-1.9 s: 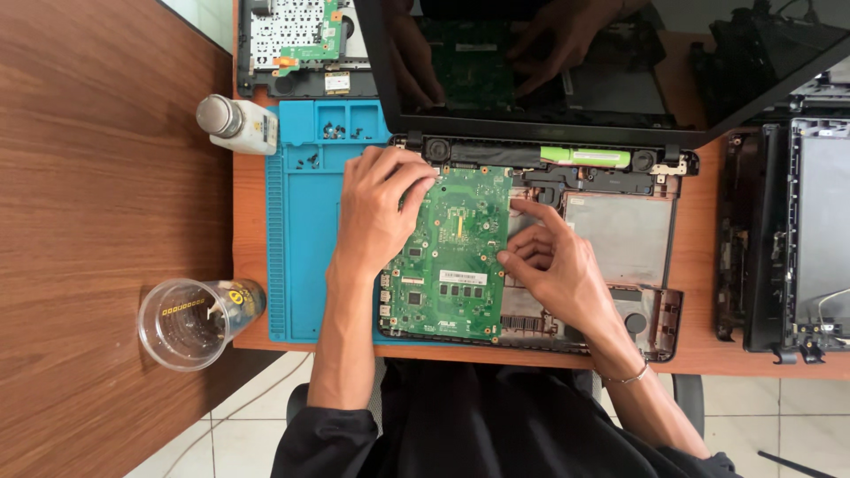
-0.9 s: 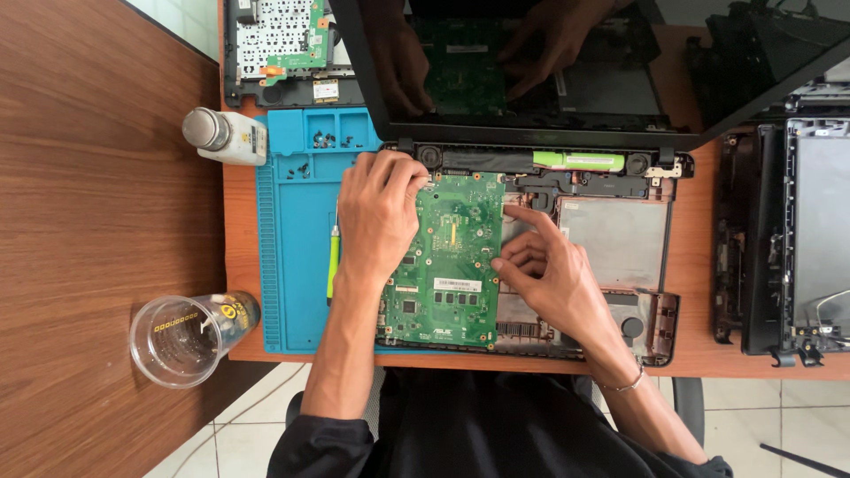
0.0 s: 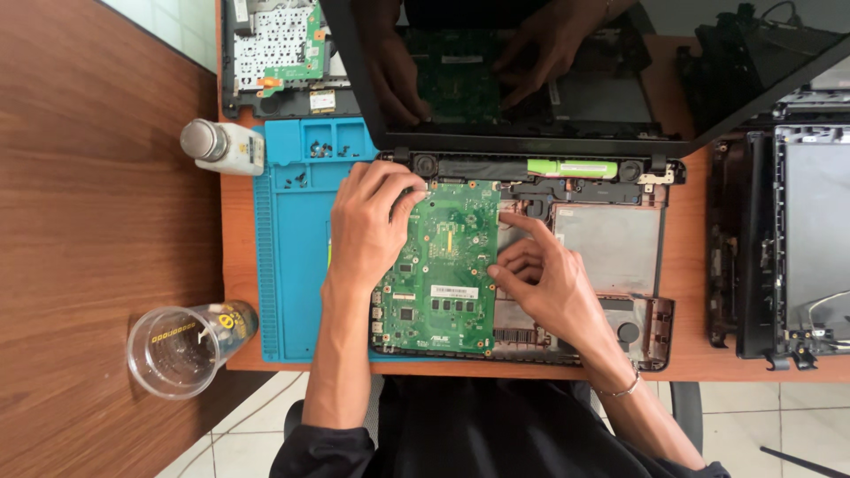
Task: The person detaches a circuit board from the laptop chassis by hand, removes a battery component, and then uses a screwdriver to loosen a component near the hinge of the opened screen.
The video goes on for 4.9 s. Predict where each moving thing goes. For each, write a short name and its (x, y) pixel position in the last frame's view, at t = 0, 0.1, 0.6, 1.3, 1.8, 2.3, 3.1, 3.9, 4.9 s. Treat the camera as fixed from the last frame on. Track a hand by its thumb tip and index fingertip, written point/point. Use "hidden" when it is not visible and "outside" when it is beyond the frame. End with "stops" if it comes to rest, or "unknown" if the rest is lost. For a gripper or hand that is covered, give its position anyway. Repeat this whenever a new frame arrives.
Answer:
right hand: (492, 272)/(501, 217) (493, 271)/(501, 216) (493, 272)/(501, 217) (492, 272)/(501, 216) (492, 273)/(501, 216) (491, 269)/(502, 217) (490, 270)/(503, 218) (491, 272)/(503, 220) (469, 225)/(470, 191)

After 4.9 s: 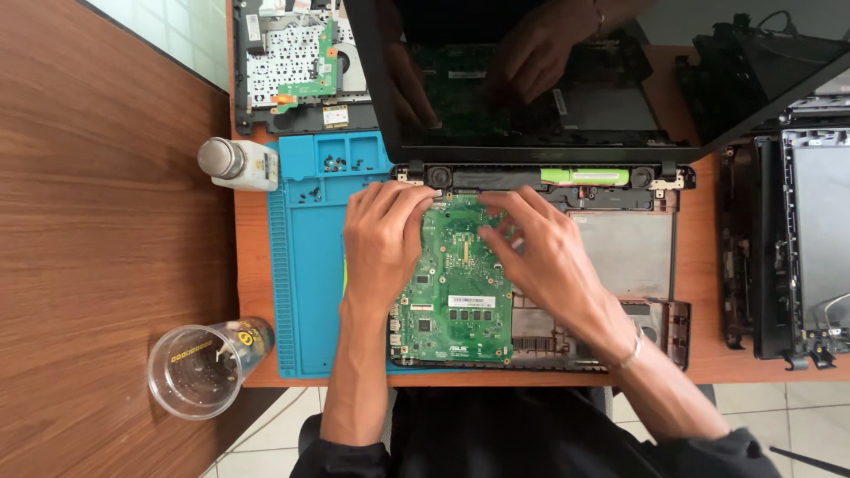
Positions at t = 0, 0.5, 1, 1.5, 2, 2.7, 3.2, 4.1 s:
left hand: (426, 201)/(429, 194) (420, 193)/(417, 188) (417, 208)/(413, 201) (421, 191)/(416, 190) (409, 188)/(397, 191) (415, 192)/(408, 180) (421, 189)/(416, 177) (404, 185)/(395, 186)
right hand: (483, 233)/(482, 200) (445, 199)/(436, 183) (439, 195)/(434, 180) (436, 192)/(432, 180) (437, 186)/(435, 176) (437, 183)/(436, 174) (436, 182)/(436, 172) (465, 178)/(465, 171)

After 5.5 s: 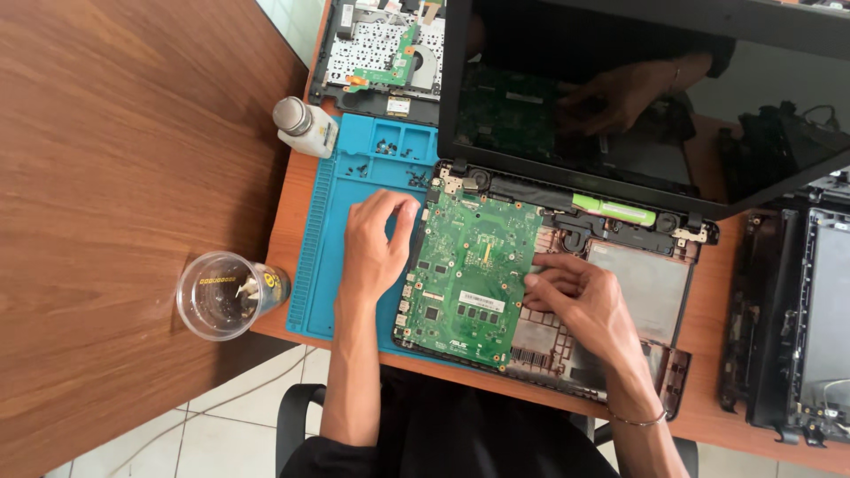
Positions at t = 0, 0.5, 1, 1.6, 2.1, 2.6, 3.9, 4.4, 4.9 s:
left hand: (414, 205)/(412, 208) (419, 210)/(416, 209) (425, 212)/(419, 211) (424, 213)/(418, 211) (424, 214)/(419, 211) (419, 212)/(416, 210) (410, 321)/(470, 307) (408, 320)/(472, 308) (417, 316)/(466, 300)
right hand: (531, 281)/(533, 264) (526, 282)/(529, 270) (525, 281)/(530, 274) (521, 283)/(530, 273) (523, 281)/(530, 274) (527, 280)/(533, 272) (545, 276)/(539, 277) (571, 264)/(597, 215) (566, 257)/(592, 207)

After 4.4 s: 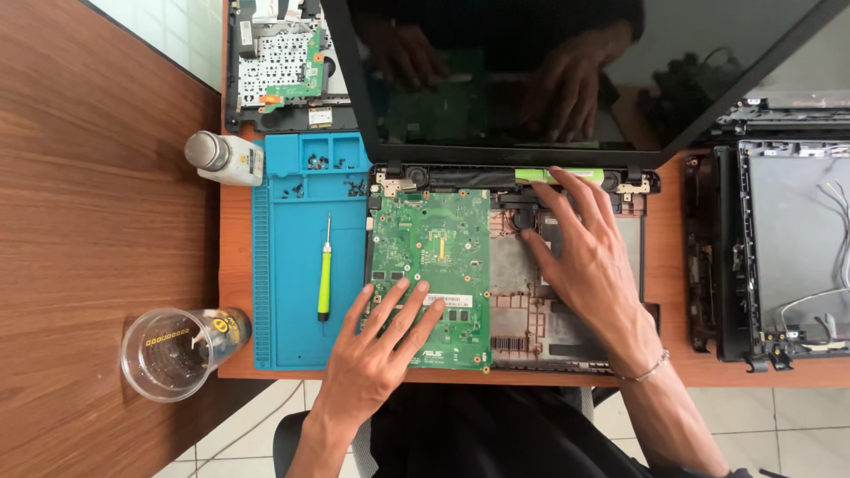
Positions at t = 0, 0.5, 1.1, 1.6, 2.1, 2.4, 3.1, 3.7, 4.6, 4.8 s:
left hand: (380, 332)/(440, 305) (389, 325)/(432, 298) (394, 324)/(422, 300) (397, 329)/(417, 305) (405, 329)/(419, 311) (408, 329)/(419, 314) (413, 333)/(423, 316) (418, 331)/(430, 314) (432, 332)/(443, 306) (421, 336)/(434, 311)
right hand: (525, 237)/(538, 183) (519, 231)/(532, 176) (514, 235)/(523, 181) (510, 235)/(515, 183) (510, 235)/(502, 195) (509, 234)/(500, 192) (509, 236)/(496, 195) (510, 239)/(496, 193) (508, 231)/(491, 187) (507, 235)/(491, 190)

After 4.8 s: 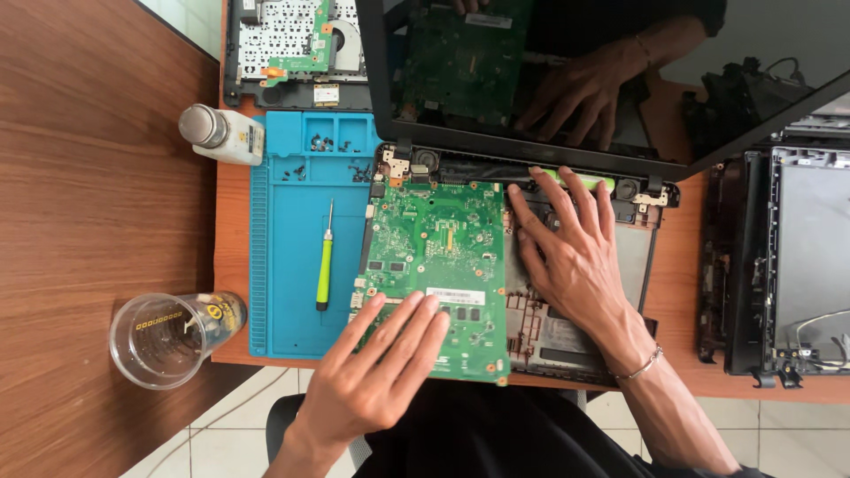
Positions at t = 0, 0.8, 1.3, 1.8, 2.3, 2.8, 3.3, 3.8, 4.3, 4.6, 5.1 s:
green laptop motherboard: (433, 278) (432, 282) (443, 320) (448, 326) (464, 298) (468, 295) (472, 289) (480, 278) (478, 283) (450, 278) (422, 283)
left hand: (425, 339)/(441, 316) (429, 343)/(440, 324) (435, 383)/(446, 366) (433, 388)/(445, 376) (441, 372)/(457, 360) (443, 383)/(459, 358) (403, 327)/(387, 292) (407, 312)/(404, 284) (390, 304)/(390, 275) (335, 303)/(338, 260) (316, 297)/(325, 266)
right hand: (522, 237)/(511, 189) (523, 237)/(510, 191) (526, 236)/(513, 190) (539, 243)/(527, 219) (534, 256)/(528, 246) (541, 257)/(533, 242) (545, 250)/(538, 237) (554, 238)/(536, 213) (552, 251)/(548, 231) (547, 253)/(542, 254) (533, 277)/(528, 285)

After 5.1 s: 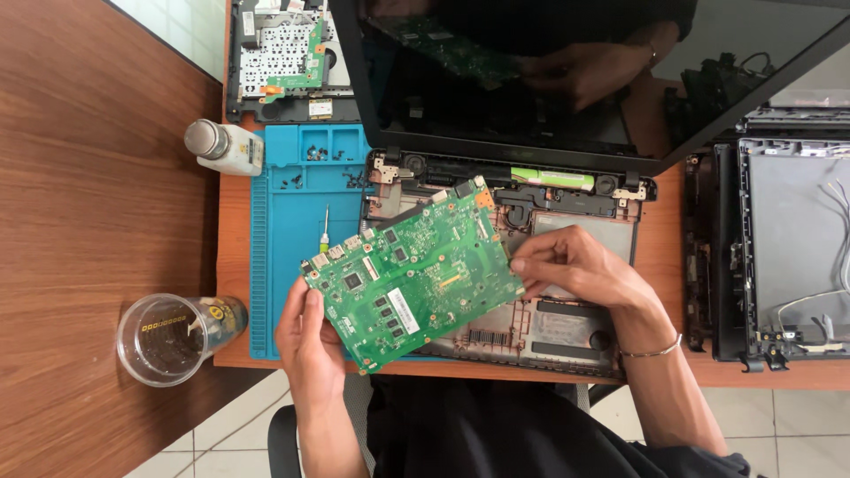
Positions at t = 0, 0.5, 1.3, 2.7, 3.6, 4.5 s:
green laptop motherboard: (412, 276) (429, 307) (450, 276) (452, 275) (463, 277) (465, 256)
left hand: (312, 293)/(320, 265) (325, 284)/(336, 264) (356, 245)/(362, 225) (365, 260)/(363, 239) (380, 269)/(373, 248) (386, 240)/(374, 218)
right hand: (517, 266)/(513, 275) (551, 219)/(551, 206) (536, 256)/(539, 214) (534, 252)/(533, 238) (544, 242)/(545, 234) (546, 234)/(545, 226)

